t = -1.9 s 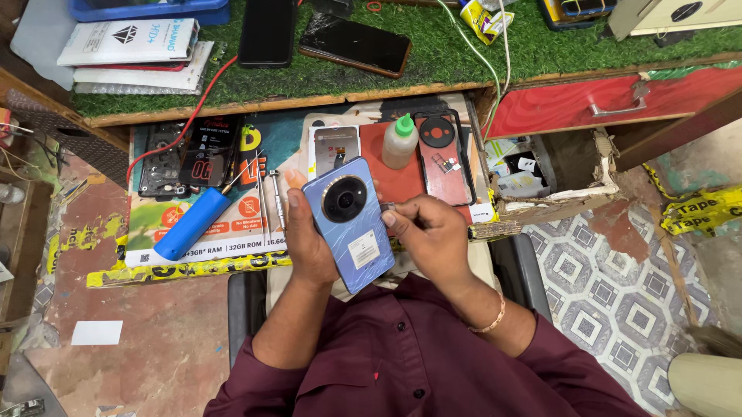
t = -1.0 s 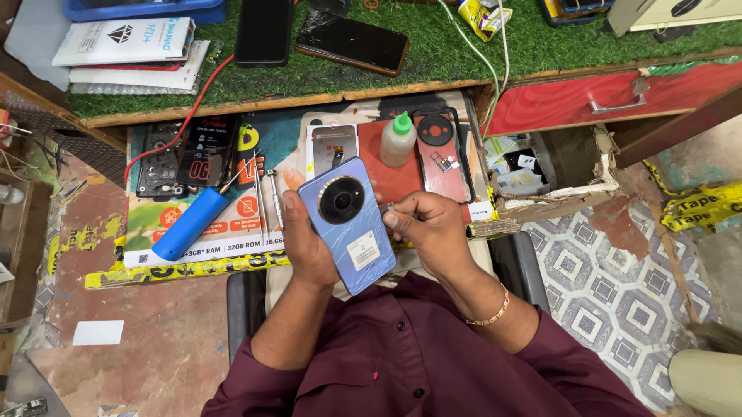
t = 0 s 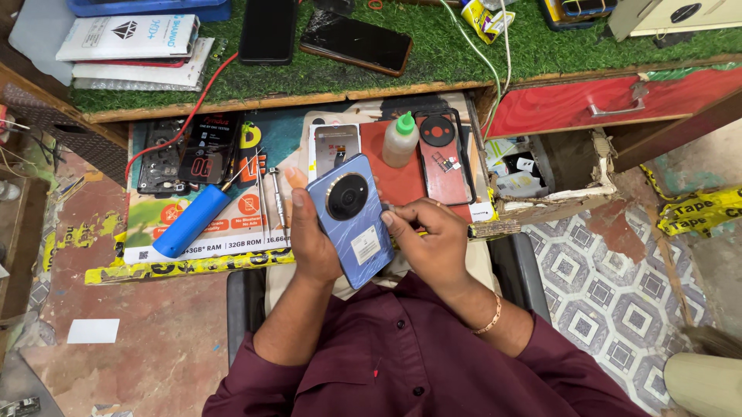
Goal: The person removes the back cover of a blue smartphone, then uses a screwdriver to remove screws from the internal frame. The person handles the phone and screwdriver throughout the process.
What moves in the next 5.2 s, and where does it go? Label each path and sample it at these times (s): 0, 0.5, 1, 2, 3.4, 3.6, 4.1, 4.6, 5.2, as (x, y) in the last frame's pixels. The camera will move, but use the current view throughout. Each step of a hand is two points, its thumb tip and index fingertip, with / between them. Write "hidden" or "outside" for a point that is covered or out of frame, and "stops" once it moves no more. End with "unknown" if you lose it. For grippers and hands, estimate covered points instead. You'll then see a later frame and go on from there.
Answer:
blue smartphone: (352, 221) (351, 222) (350, 223) (343, 220) (341, 219) (340, 220) (342, 215) (339, 217) (341, 208)
left hand: (289, 194)/(356, 176) (285, 201)/(357, 178) (279, 186)/(360, 177) (271, 194)/(351, 175) (269, 194)/(349, 171) (267, 186)/(352, 172) (273, 192)/(351, 169) (269, 190)/(348, 169) (273, 168)/(348, 155)
right hand: (386, 217)/(394, 215) (387, 216)/(394, 222) (393, 221)/(395, 226) (387, 220)/(392, 226) (385, 223)/(391, 228) (388, 225)/(395, 232) (385, 223)/(396, 225) (383, 227)/(392, 232) (390, 218)/(388, 219)

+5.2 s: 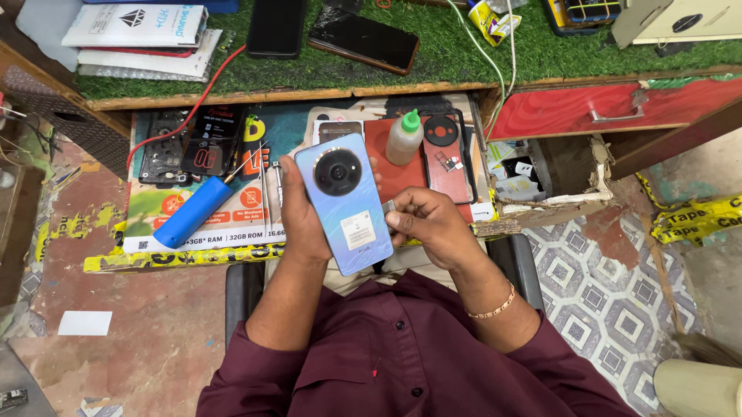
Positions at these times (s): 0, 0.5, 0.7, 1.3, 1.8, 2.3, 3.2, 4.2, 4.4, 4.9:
blue smartphone: (344, 203) (357, 181) (359, 182) (367, 191) (367, 192) (361, 190) (364, 187) (359, 190) stops
small metal pry tool: (388, 207) (396, 190) (397, 193) (395, 197) (397, 199) (397, 202) (397, 198) (398, 207) stops
left hand: (278, 160)/(353, 150) (303, 162)/(391, 166) (319, 166)/(390, 173) (339, 189)/(380, 168) (334, 183)/(384, 168) (320, 176)/(390, 174) (326, 174)/(387, 166) (316, 171)/(386, 172) stops
right hand: (393, 215)/(390, 216) (398, 197)/(393, 192) (399, 197)/(396, 195) (398, 204)/(403, 206) (395, 206)/(400, 208) (396, 208)/(401, 209) (396, 204)/(401, 206) (399, 210)/(401, 215) stops

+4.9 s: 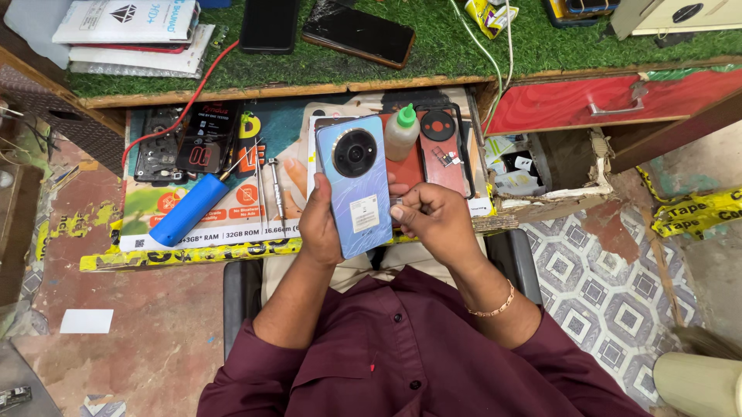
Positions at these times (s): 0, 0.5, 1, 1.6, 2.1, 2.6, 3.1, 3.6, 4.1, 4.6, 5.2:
small metal pry tool: (394, 203) (394, 204) (394, 207) (395, 209) stops
left hand: (312, 173)/(381, 167) (316, 163)/(387, 169) (315, 169)/(383, 169) (316, 166)/(385, 169) (317, 164)/(390, 174) (322, 161)/(390, 169) (318, 159)/(382, 162) (318, 166)/(380, 162) (315, 160)/(383, 161) (318, 153)/(383, 159) (311, 151)/(377, 155)
right hand: (394, 210)/(402, 216) (394, 209)/(402, 213) (392, 215)/(401, 220) (392, 217)/(402, 222) (395, 222)/(405, 224) (395, 223)/(408, 225) (396, 228)/(403, 229) (394, 221)/(413, 229) (397, 223)/(408, 227) (394, 225)/(394, 227) (398, 219)/(393, 225)

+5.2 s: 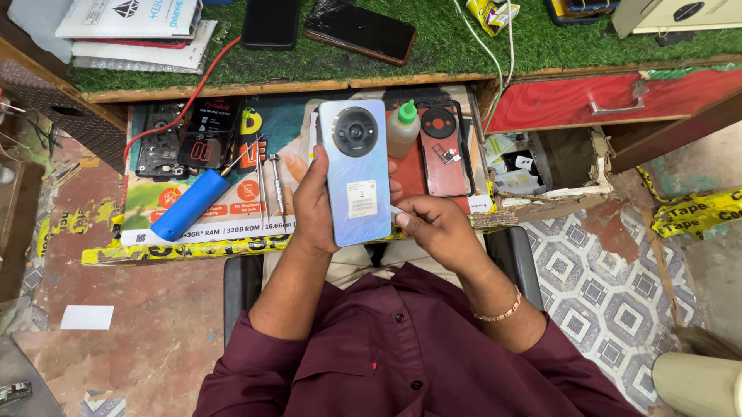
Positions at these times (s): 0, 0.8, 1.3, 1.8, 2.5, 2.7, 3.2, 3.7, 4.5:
blue smartphone: (356, 173) (369, 178) (361, 175) (350, 167) (328, 152) (326, 155) (383, 184) (406, 206) (387, 204)
small metal pry tool: (395, 211) (398, 227) (396, 223) (394, 213) (387, 208) (369, 220) (437, 164) (444, 168) (433, 170)
left hand: (313, 148)/(378, 153) (330, 148)/(389, 160) (319, 146)/(382, 153) (300, 138)/(370, 138) (286, 166)/(333, 123) (283, 182)/(326, 124) (337, 180)/(404, 169) (376, 218)/(422, 180) (333, 192)/(410, 182)
right hand: (399, 216)/(394, 223) (399, 233)/(402, 231) (397, 231)/(398, 234) (403, 215)/(405, 227) (399, 219)/(395, 200) (378, 233)/(381, 214) (434, 175)/(436, 149) (462, 163)/(457, 157) (440, 172)/(437, 161)

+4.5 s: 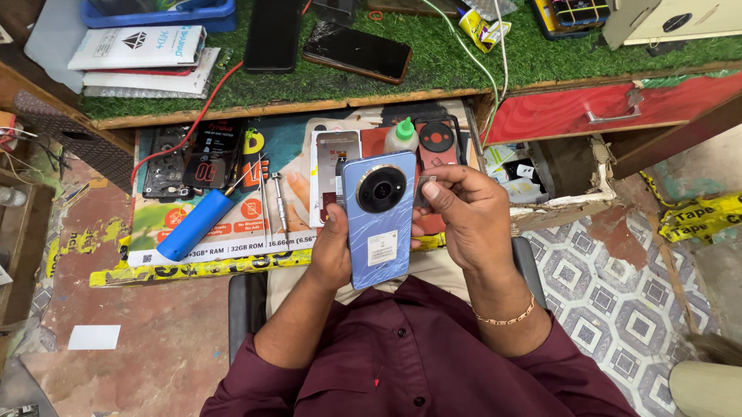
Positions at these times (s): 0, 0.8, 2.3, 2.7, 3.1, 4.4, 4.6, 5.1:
blue smartphone: (380, 219) (382, 221) (393, 240) (391, 243) (387, 248) (386, 251) (386, 251) (390, 240)
small metal pry tool: (424, 184) (426, 185) (445, 193) (441, 193) (438, 200) (429, 212) (429, 212) (447, 179)
left hand: (327, 209)/(403, 196) (329, 210)/(403, 196) (352, 223)/(414, 227) (353, 231)/(413, 236) (368, 233)/(409, 244) (373, 239)/(409, 245) (378, 243)/(409, 241) (392, 238)/(406, 219)
right hand: (431, 186)/(427, 175) (438, 179)/(439, 171) (447, 207)/(452, 194) (445, 198)/(447, 188) (442, 208)/(439, 196) (432, 214)/(433, 209) (435, 209)/(433, 206) (452, 185)/(454, 177)

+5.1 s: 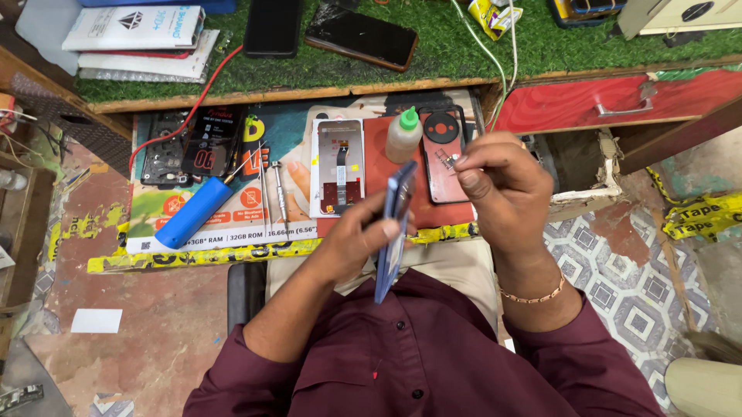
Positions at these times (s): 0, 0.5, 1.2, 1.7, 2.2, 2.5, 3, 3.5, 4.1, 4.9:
blue smartphone: (394, 229) (362, 182) (361, 177) (356, 187) (355, 193) (355, 191) (363, 200) (357, 195) (330, 184) (329, 189)
small metal pry tool: (456, 167) (385, 215) hidden hidden (408, 222) hidden hidden hidden (394, 214) (398, 215)
left hand: (396, 227)/(411, 208) (366, 193)/(359, 150) (385, 208)/(352, 149) (378, 208)/(344, 154) (346, 210)/(341, 147) (351, 212)/(338, 142) (385, 245)/(322, 143) (373, 226)/(319, 149) (343, 195)/(283, 145) (353, 204)/(272, 154)
right hand: (461, 174)/(464, 165) (392, 229)/(396, 212) (392, 222)/(398, 215) (393, 216)/(400, 209) (406, 230)/(416, 218) (405, 244)/(407, 227) (403, 245)/(402, 227) (398, 236)/(391, 221) (402, 222)/(407, 214) (406, 223)/(408, 217)

